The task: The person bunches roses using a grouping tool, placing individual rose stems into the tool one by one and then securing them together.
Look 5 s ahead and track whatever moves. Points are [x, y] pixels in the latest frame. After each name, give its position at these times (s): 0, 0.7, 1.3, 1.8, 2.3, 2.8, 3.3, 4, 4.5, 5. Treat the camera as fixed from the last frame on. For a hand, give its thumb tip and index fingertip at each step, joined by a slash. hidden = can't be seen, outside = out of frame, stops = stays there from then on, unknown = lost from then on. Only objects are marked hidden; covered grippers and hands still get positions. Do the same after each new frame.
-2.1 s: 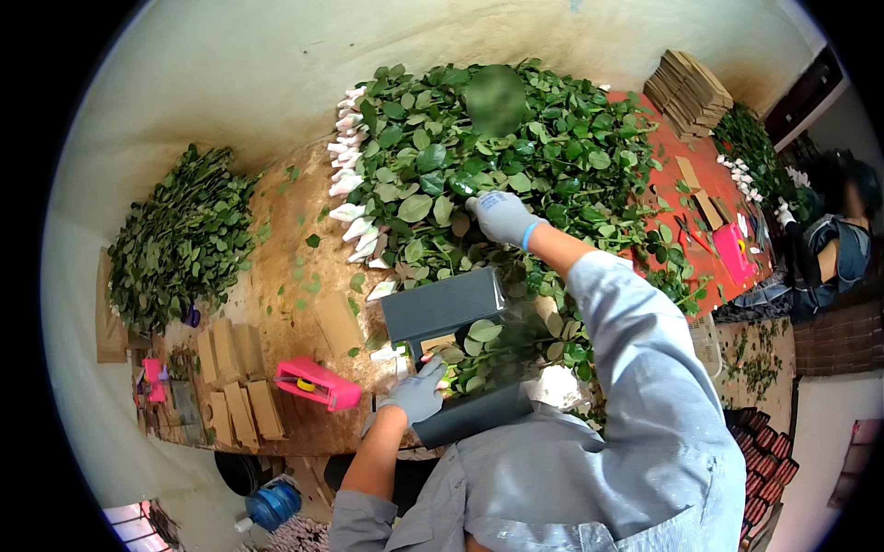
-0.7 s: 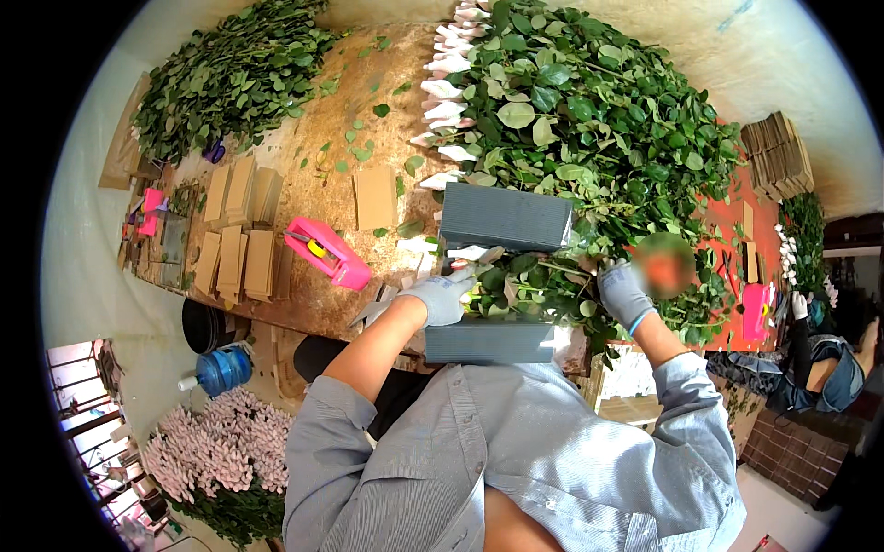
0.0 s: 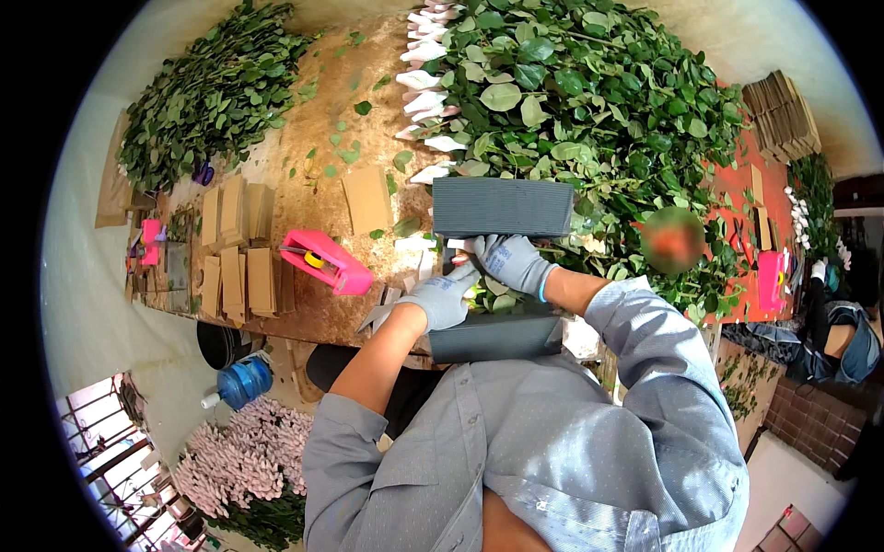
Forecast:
white mesh bud sleeve: [459, 244] [448, 244] [460, 243] [401, 274] [404, 268] [404, 268] hidden hidden hidden hidden
bunch of white mesh sleeves: [414, 255] [414, 255] [414, 255] [414, 255] [414, 255] [414, 255] [416, 264] [410, 248] [382, 256] [282, 383]
left hand: [465, 303]/[474, 275] [468, 301]/[475, 276] [441, 251]/[440, 244] [405, 301]/[396, 298] [438, 290]/[447, 272] [465, 297]/[476, 273] [427, 280]/[415, 259] [410, 264]/[404, 241] [376, 273]/[366, 260] [299, 389]/[280, 383]
right hand: [483, 253]/[481, 243] [477, 254]/[472, 239] [479, 254]/[474, 236] [485, 262]/[484, 247] [492, 254]/[485, 236] [475, 254]/[476, 243] [484, 259]/[483, 247] [506, 273]/[510, 259] [525, 291]/[528, 278] [486, 426]/[467, 417]

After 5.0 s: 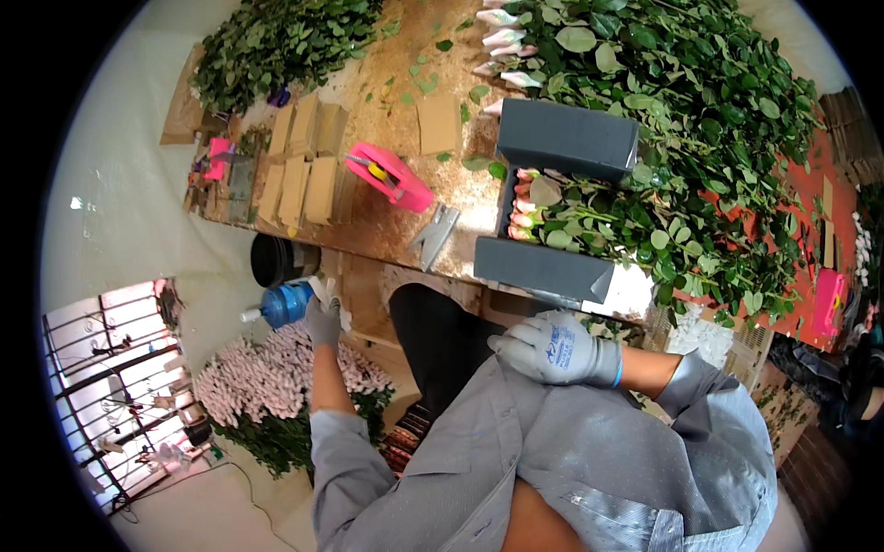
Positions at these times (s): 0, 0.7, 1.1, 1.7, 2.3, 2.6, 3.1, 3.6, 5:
dark corrugated wrapping sheet: hidden hidden [576, 279] [549, 299] [377, 381] [363, 313] [583, 76] [568, 97] [578, 148]
left hand: [337, 299]/[321, 291] [506, 382]/[504, 374] [502, 429]/[500, 426] [517, 402]/[506, 387] [372, 412]/[360, 396] [307, 388]/[291, 359] [481, 172]/[452, 186] [504, 223]/[490, 220] [517, 229]/[504, 233]
right hand: [515, 356]/[497, 339] [575, 374]/[575, 355] [601, 303]/[611, 277] [562, 322]/[562, 319] [451, 399]/[463, 363] [479, 371]/[485, 332] [737, 130]/[731, 111] [649, 154]/[660, 137] [544, 209]/[549, 197]

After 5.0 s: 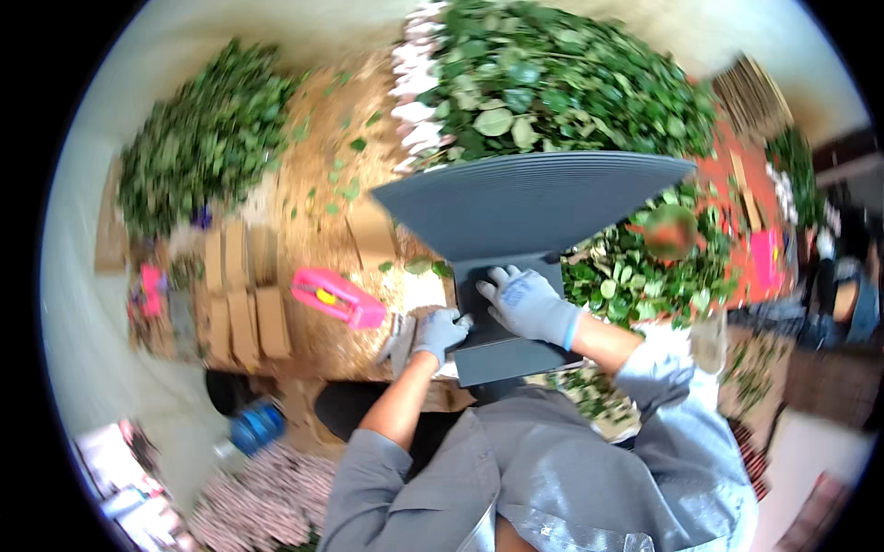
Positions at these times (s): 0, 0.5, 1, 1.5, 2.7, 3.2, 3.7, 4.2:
dark corrugated wrapping sheet: [508, 228] [485, 244] [499, 226] [496, 220] [498, 249] [481, 222] [507, 211] [499, 246]
left hand: [470, 318]/[458, 325] [470, 297]/[464, 281] [523, 238]/[503, 251] [464, 216]/[442, 210] [492, 236]/[504, 218] [431, 200]/[447, 183] [510, 244]/[516, 222] [510, 230]/[502, 236]
right hand: [496, 299]/[496, 285] [484, 296]/[479, 279] [477, 294]/[475, 280] [476, 294]/[477, 282] [467, 302]/[469, 285] [470, 299]/[472, 286] [472, 293]/[475, 284] [474, 291]/[478, 285]

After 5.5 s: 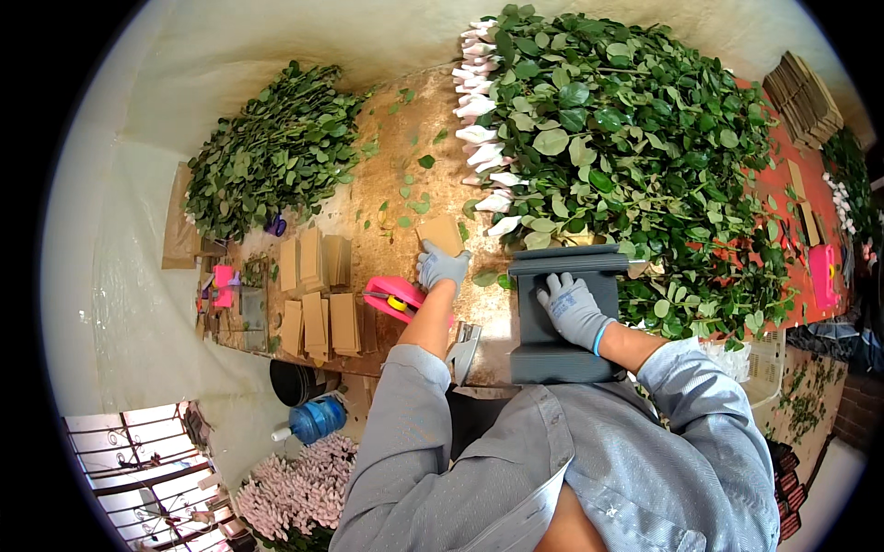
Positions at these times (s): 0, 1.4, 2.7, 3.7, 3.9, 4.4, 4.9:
small brown cardboard separator: [441, 236] [545, 312] [549, 302] stops
leafy rose stem: hidden hidden hidden [595, 132] [617, 256] [624, 309] [617, 318]
white mesh bud sleeve: hidden hidden hidden [403, 182] [485, 298] [541, 292] [535, 307]
left hand: [468, 253]/[423, 240] [542, 316]/[544, 310] [564, 369]/[554, 345] stops
right hand: [555, 307]/[548, 294] [568, 318]/[553, 294] [574, 234]/[582, 228] [673, 154]/[648, 108] [661, 245]/[649, 218] [677, 320]/[673, 305] [562, 310]/[557, 297]

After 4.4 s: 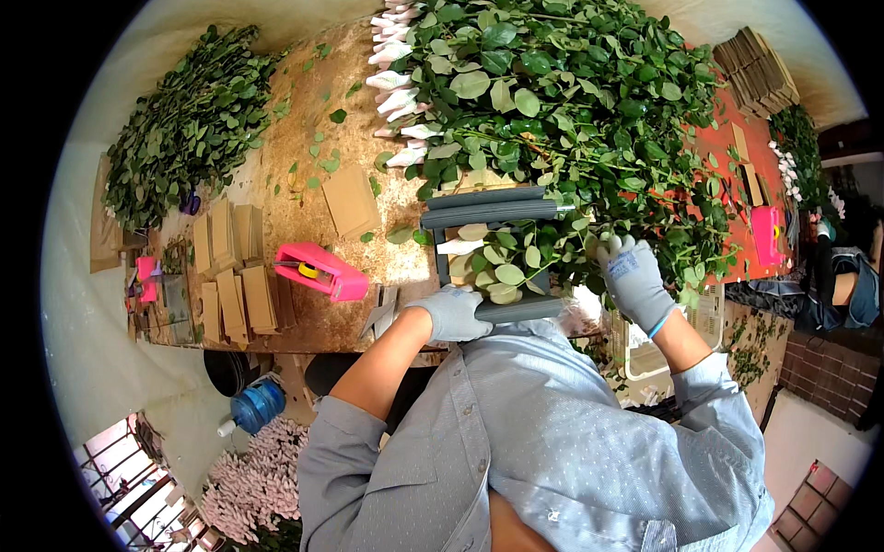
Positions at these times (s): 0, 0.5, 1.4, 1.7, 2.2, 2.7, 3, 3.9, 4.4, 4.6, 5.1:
leafy rose stem: [552, 261] [544, 269] [551, 280] stops
white mesh bud sleeve: [460, 247] [455, 264] [426, 292] [426, 281] [425, 262] stops
leafy rose stem: hidden hidden hidden hidden hidden [559, 156] [559, 142] [585, 247] [570, 265] [560, 272] [558, 277]
white mesh bud sleeve: hidden hidden hidden hidden hidden hidden hidden [460, 264] [464, 268] [455, 280] [457, 284]
left hand: [489, 328]/[474, 304] [490, 333]/[477, 303] [408, 291]/[396, 291] [475, 332]/[473, 300] [474, 324]/[479, 302] [473, 321]/[477, 300] [476, 319]/[478, 302] [477, 318]/[481, 297] [481, 321]/[481, 298] [483, 324]/[480, 298] [446, 284]/[439, 282]
right hand: [612, 270]/[606, 255] [484, 264]/[478, 251] [484, 289]/[475, 281] [477, 291]/[473, 288] [487, 201]/[482, 185] [570, 155]/[567, 145] [566, 147]/[564, 138] [637, 255]/[635, 239] [502, 267]/[496, 255] [485, 284]/[473, 267] [490, 295]/[475, 271]

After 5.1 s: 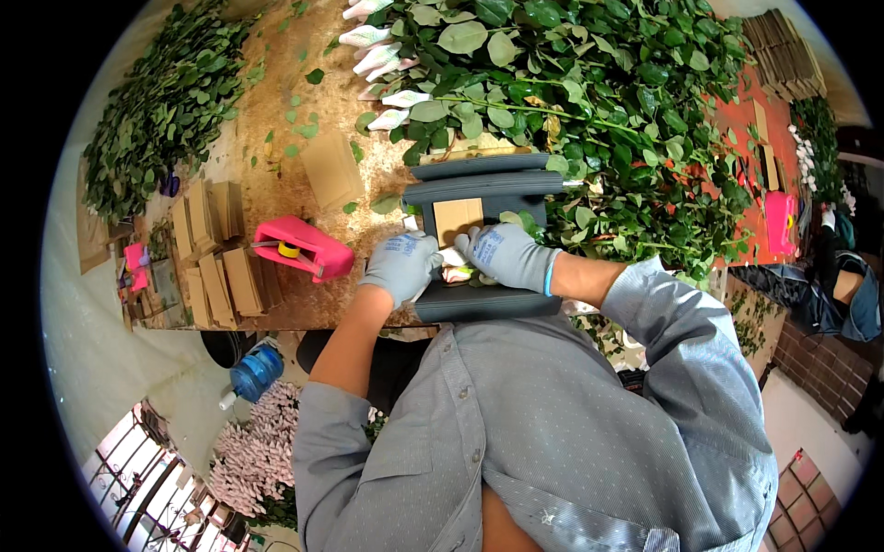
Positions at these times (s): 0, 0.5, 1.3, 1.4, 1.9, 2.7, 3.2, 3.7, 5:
white mesh bud sleeve: [449, 257] [422, 243] [378, 221] stops
leafy rose stem: hidden hidden [537, 119] [537, 111] [566, 203] [568, 227] stops
white mesh bud sleeve: [405, 98] [405, 98] [404, 102] [402, 99] [406, 239] [446, 235] [450, 240] [449, 239] [366, 248]
left hand: [437, 258]/[429, 255] [442, 283]/[428, 252] [474, 314]/[469, 268] [474, 313]/[469, 266] [477, 312]/[469, 267] [479, 315]/[471, 270] [437, 244]/[432, 238] [441, 244]/[435, 237] [475, 313]/[467, 256]
right hand: [485, 268]/[468, 243] [485, 275]/[468, 247] [526, 120]/[527, 109] [528, 114]/[528, 104] [611, 205]/[591, 179] [477, 238]/[466, 221] [485, 244]/[463, 222] [483, 245]/[465, 225] [470, 255]/[466, 244]

